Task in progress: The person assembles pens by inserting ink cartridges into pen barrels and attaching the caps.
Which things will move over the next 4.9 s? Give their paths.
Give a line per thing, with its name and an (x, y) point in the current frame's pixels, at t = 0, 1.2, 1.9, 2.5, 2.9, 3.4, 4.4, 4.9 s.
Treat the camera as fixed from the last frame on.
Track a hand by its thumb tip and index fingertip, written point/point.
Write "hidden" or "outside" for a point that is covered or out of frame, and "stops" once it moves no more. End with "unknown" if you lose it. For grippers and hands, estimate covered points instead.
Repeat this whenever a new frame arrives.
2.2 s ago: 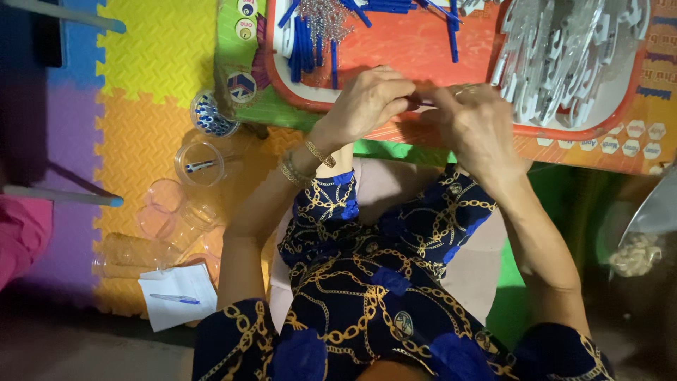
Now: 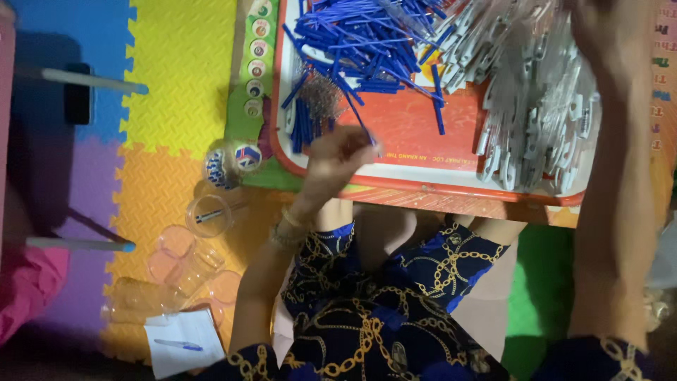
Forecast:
clear pen barrel with white clip: hidden (399, 179) (377, 176) (413, 192) (413, 192) (409, 193) stops
blue pen plunger tube: (439, 116) (439, 116) (434, 148) (474, 175) (455, 177) (456, 189) (447, 191) (439, 187)
left hand: (377, 148)/(374, 137) (403, 184)/(411, 166) (400, 184)/(403, 172) (420, 201)/(433, 172) (414, 200)/(427, 179) (411, 202)/(424, 177) (408, 203)/(420, 183) (413, 203)/(423, 182)
right hand: outside (400, 194)/(409, 178) (444, 165)/(441, 161) (465, 179)/(483, 150) (480, 171)/(473, 164) (479, 182)/(469, 181) (453, 182)/(454, 183) (449, 181)/(450, 173)

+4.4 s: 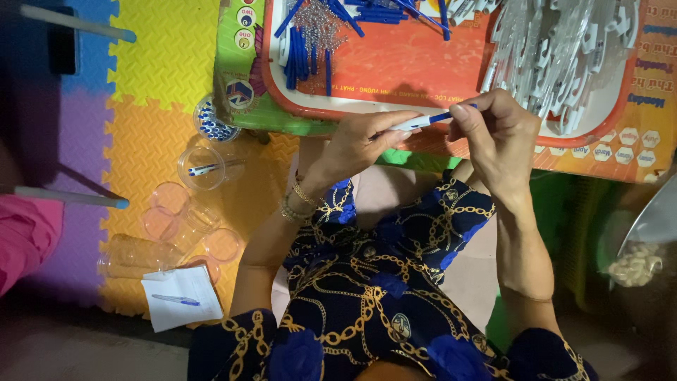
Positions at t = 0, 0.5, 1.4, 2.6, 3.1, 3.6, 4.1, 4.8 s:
clear pen barrel with white clip: (404, 126) (407, 125) (416, 124) (413, 133) stops
blue pen plunger tube: (449, 115) (440, 111) (455, 115) (452, 125) (459, 126) (462, 124) (458, 124) (462, 132)
left hand: (407, 133)/(420, 112) (412, 133)/(423, 110) (409, 140)/(420, 111) (407, 144)/(418, 123) (409, 147)/(420, 125) (405, 147)/(417, 129) (406, 147)/(417, 126) (407, 150)/(417, 131)
right hand: (456, 105)/(456, 109) (452, 105)/(453, 97) (468, 102)/(465, 109) (465, 115)/(460, 120) (475, 112)/(471, 118) (484, 110)/(480, 120) (477, 115)/(471, 122) (479, 124)/(481, 128)

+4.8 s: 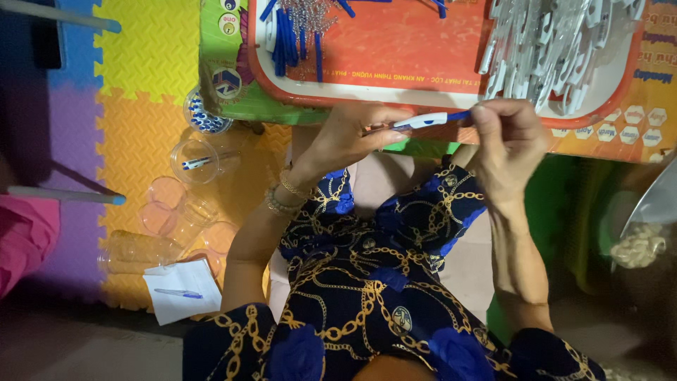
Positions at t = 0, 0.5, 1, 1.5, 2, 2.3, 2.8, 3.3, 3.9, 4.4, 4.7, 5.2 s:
clear pen barrel with white clip: (410, 123) (406, 125) (405, 127) (407, 128) (407, 128) (407, 129) (411, 128) (387, 135) (139, 154) hidden hidden hidden
blue pen plunger tube: (459, 115) (462, 118) (463, 123) (459, 125) (458, 124) (458, 124) (448, 124) (403, 133) (126, 145) hidden hidden hidden
thin blue ink cartridge: hidden hidden hidden hidden hidden hidden hidden hidden hidden hidden (422, 8) (440, 37)
left hand: (403, 136)/(412, 116) (400, 136)/(413, 114) (397, 138)/(411, 124) (399, 138)/(413, 122) (406, 140)/(418, 114) (405, 139)/(417, 115) (407, 139)/(418, 118) (390, 138)/(398, 127) (153, 154)/(142, 149) (174, 160)/(155, 154) (182, 103)/(178, 92) outside/(325, 8)
right hand: (478, 106)/(479, 111) (495, 104)/(495, 115) (498, 107)/(497, 125) (484, 114)/(489, 118) (482, 112)/(481, 116) (480, 112)/(479, 115) (456, 118)/(462, 117) (414, 132)/(409, 121) (457, 116)/(449, 121) outside (459, 12)/(464, 14) (461, 70)/(462, 66)

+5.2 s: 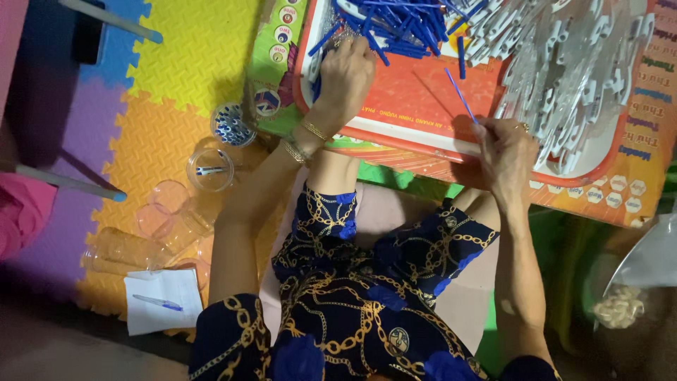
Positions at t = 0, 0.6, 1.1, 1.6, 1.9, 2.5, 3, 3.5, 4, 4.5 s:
thin blue ink cartridge: (461, 96) (516, 83) (506, 86) (421, 46) (406, 46) (414, 45) (425, 50) (433, 53) stops
small metal spring: hidden hidden hidden (386, 71) (391, 77) (386, 78) (392, 76) (396, 73) stops
left hand: (366, 48)/(366, 57) (377, 55)/(368, 58) (369, 64)/(375, 58) (388, 76)/(388, 70) (390, 80)/(390, 77) (388, 82)/(389, 78) (387, 68)/(392, 76) (389, 68)/(393, 72) (395, 73)/(399, 77) (394, 80)/(400, 75)
right hand: (476, 126)/(477, 123) (477, 114)/(485, 115) (468, 110)/(474, 112) (397, 89)/(397, 80) (391, 86)/(391, 88) (391, 82)/(396, 93) (395, 84)/(398, 93) (400, 81)/(405, 73) (399, 80)/(399, 83) (403, 79)/(401, 87)

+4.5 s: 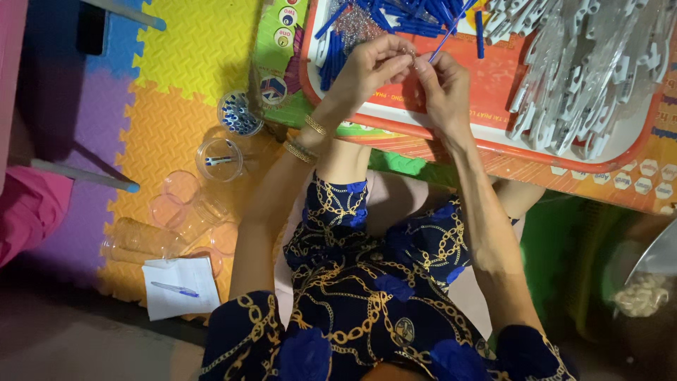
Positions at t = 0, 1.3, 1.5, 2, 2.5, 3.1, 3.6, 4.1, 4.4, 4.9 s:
thin blue ink cartridge: (452, 30) (486, 40) (483, 42) (483, 52) (485, 53) (450, 50) (401, 18) (396, 21) (411, 23) (431, 27)
small metal spring: (414, 57) (421, 64) (420, 69) (429, 74) (443, 83) hidden hidden hidden hidden hidden
left hand: (408, 61)/(415, 55) (416, 71)/(423, 55) (417, 74)/(423, 60) (424, 81)/(429, 63) (439, 91)/(445, 73) (437, 96)/(439, 84) (418, 57)/(422, 53) (420, 51)/(424, 40) (425, 50)/(429, 37) (433, 61)/(437, 52)
right hand: (418, 60)/(415, 69) (453, 50)/(449, 51) (451, 52)/(449, 56) (456, 52)/(448, 57) (459, 55)/(455, 68) unknown

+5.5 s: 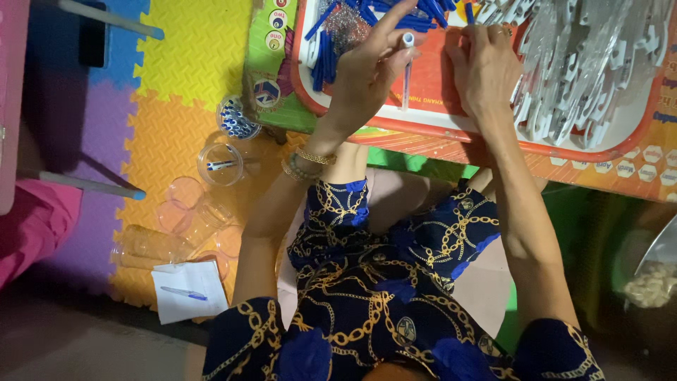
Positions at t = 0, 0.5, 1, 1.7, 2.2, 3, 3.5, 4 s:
clear pen barrel with white clip: (407, 64) (379, 36) (405, 102) (428, 114) (430, 128) stops
blue pen plunger tube: (470, 14) (461, 33) (464, 108) (492, 120) (485, 138) (496, 135) (481, 137) (474, 137)
left hand: (406, 51)/(410, 8) (375, 50)/(382, 14) (415, 109)/(427, 88) (436, 124)/(449, 101) (439, 137)/(455, 119) (438, 142)/(452, 120) (435, 141)/(447, 120) (438, 143)/(447, 121)
right hand: (457, 35)/(468, 37) (476, 39)/(484, 41) (477, 102)/(478, 99) (480, 114)/(479, 105) (471, 135)/(467, 122) (485, 127)/(479, 115) (489, 117)/(499, 108) (476, 121)/(493, 110)

